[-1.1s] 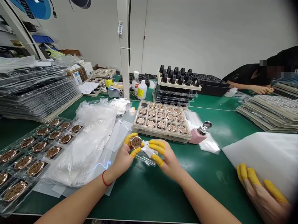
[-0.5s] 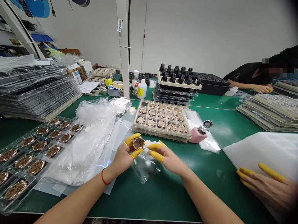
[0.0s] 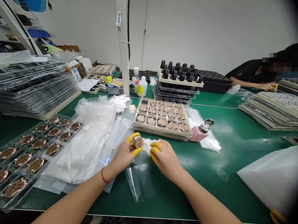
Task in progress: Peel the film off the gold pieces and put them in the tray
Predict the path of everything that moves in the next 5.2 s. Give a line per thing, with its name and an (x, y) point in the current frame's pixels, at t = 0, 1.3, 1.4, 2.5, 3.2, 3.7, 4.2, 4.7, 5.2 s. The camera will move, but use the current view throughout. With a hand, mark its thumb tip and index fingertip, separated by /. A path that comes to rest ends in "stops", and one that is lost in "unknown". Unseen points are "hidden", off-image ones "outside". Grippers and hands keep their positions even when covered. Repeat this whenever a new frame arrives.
rose-gold watch case: (138, 142) (147, 153) (146, 153) (143, 148) (144, 149) (146, 151) (144, 150) (143, 147) (152, 99)
clear plastic film sheet: (141, 179) (143, 183) (143, 184) (142, 181) (141, 182) (144, 183) (141, 184) (144, 178) (131, 181)
white paper strip with yellow edge: hidden (160, 142) (160, 142) (152, 148) (150, 148) (152, 148) (154, 147) (155, 145) (157, 141)
left hand: (142, 148)/(140, 135) (151, 162)/(152, 145) (151, 161)/(152, 145) (149, 155)/(147, 142) (150, 157)/(149, 143) (151, 160)/(152, 145) (150, 158)/(150, 146) (149, 156)/(147, 142) (137, 158)/(146, 143)
right hand: (152, 152)/(150, 155) (149, 150)/(150, 154) (148, 150)/(149, 153) (153, 149)/(150, 148) (152, 150)/(149, 149) (155, 146)/(151, 147) (153, 155)/(144, 155) (156, 142)/(155, 139) (151, 98)/(152, 96)

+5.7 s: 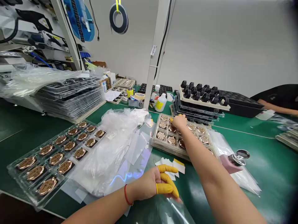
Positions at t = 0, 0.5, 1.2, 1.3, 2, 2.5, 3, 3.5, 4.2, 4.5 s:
rose-gold watch case: (172, 121) (169, 155) (168, 173) (167, 178) (167, 171) (163, 167) (166, 171) (165, 170) (169, 177) (168, 177)
clear plastic film sheet: (168, 212) (161, 219) (161, 223) outside (163, 217) (161, 208) (162, 214) (179, 217) (180, 220) (180, 221)
small white wiping cloth: (165, 166) (165, 166) (169, 170) (165, 177) (168, 157) stops
left hand: (176, 191)/(178, 175) (173, 178)/(165, 156) (174, 187)/(172, 171) (174, 190)/(173, 176) (170, 179)/(168, 164) (168, 176)/(164, 161) (170, 180)/(169, 164) (169, 179)/(167, 163) (173, 187)/(172, 170) (173, 186)/(171, 169)
right hand: (171, 119)/(174, 120) (167, 150)/(167, 141) (172, 177)/(171, 178) (170, 181)/(167, 182) (176, 173)/(175, 175) (177, 177)/(178, 178) (175, 178)/(175, 180) (179, 172)/(178, 173) (174, 175)/(173, 178) (175, 174)/(174, 174)

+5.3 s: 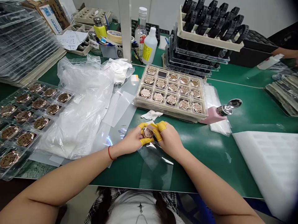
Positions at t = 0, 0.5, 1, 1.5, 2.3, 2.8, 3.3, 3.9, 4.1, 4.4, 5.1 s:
rose-gold watch case: (148, 133) (149, 129) (162, 72) stops
rose-gold watch case: (173, 77) (173, 77) (173, 76) (174, 74) (149, 135) (149, 133) (136, 118) (139, 123) (141, 125) (142, 125) (151, 137)
clear plastic film sheet: (156, 168) (155, 169) (152, 151) (152, 153) (151, 173) (148, 171) (149, 167) (147, 165) (146, 159) (148, 156) (151, 163)
small white wiping cloth: (152, 115) (152, 115) (152, 115) (152, 115) (152, 115) (142, 140) (154, 121) stops
white paper strip with yellow edge: (153, 127) (158, 124) (162, 122) stops
left hand: (155, 139)/(155, 127) (155, 139)/(153, 122) (153, 139)/(154, 128) (156, 140)/(154, 131) (156, 144)/(154, 127) (155, 144)/(156, 129) (146, 124)/(139, 110) (147, 130)/(141, 113) (149, 133)/(143, 114) (148, 134)/(146, 116) (155, 145)/(157, 128)
right hand: (155, 131)/(155, 134) (155, 126)/(152, 116) (164, 66)/(164, 65) (173, 71)/(174, 72) (157, 127)/(157, 128) (150, 138)/(148, 139) (157, 134)/(153, 128) (155, 137)/(153, 132) (156, 135)/(155, 145) (159, 132)/(158, 133) (159, 136)/(155, 135)

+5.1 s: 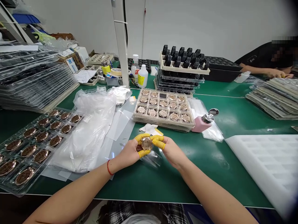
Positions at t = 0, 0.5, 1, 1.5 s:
right hand: (152, 141)/(149, 142) (150, 141)/(150, 144) (160, 136)/(160, 132) (159, 135)/(157, 133)

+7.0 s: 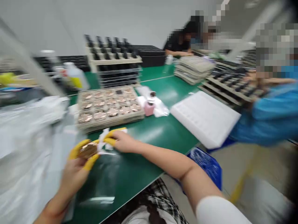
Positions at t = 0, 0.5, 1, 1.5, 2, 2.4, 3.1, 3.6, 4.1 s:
rose-gold watch case: hidden (93, 152) (94, 151) (98, 155) (99, 155) (97, 151) (100, 153) (96, 151) (102, 140)
clear plastic film sheet: hidden (94, 188) (98, 182) (101, 184) stops
small white wiping cloth: (103, 141) (93, 141) stops
white paper strip with yellow edge: (120, 131) (120, 131) (120, 131) (120, 131) (120, 131) (119, 132) (106, 146) (113, 135) hidden
right hand: (102, 142)/(101, 145) (102, 155)/(105, 156) (103, 146)/(108, 147) (97, 152)/(104, 153) (100, 152)/(104, 153) (119, 137)/(118, 132) (107, 148)/(106, 149) (113, 135)/(111, 131) (102, 135)/(101, 127)

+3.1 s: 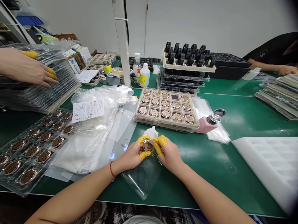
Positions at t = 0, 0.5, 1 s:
rose-gold watch case: (148, 146) (147, 143) (154, 136)
white paper strip with yellow edge: (153, 142) (160, 135) hidden
left hand: (151, 152)/(152, 139) (153, 150)/(151, 137) (151, 150)/(147, 132)
right hand: (156, 145)/(153, 145) (162, 136)/(160, 131) (157, 132)/(156, 124)

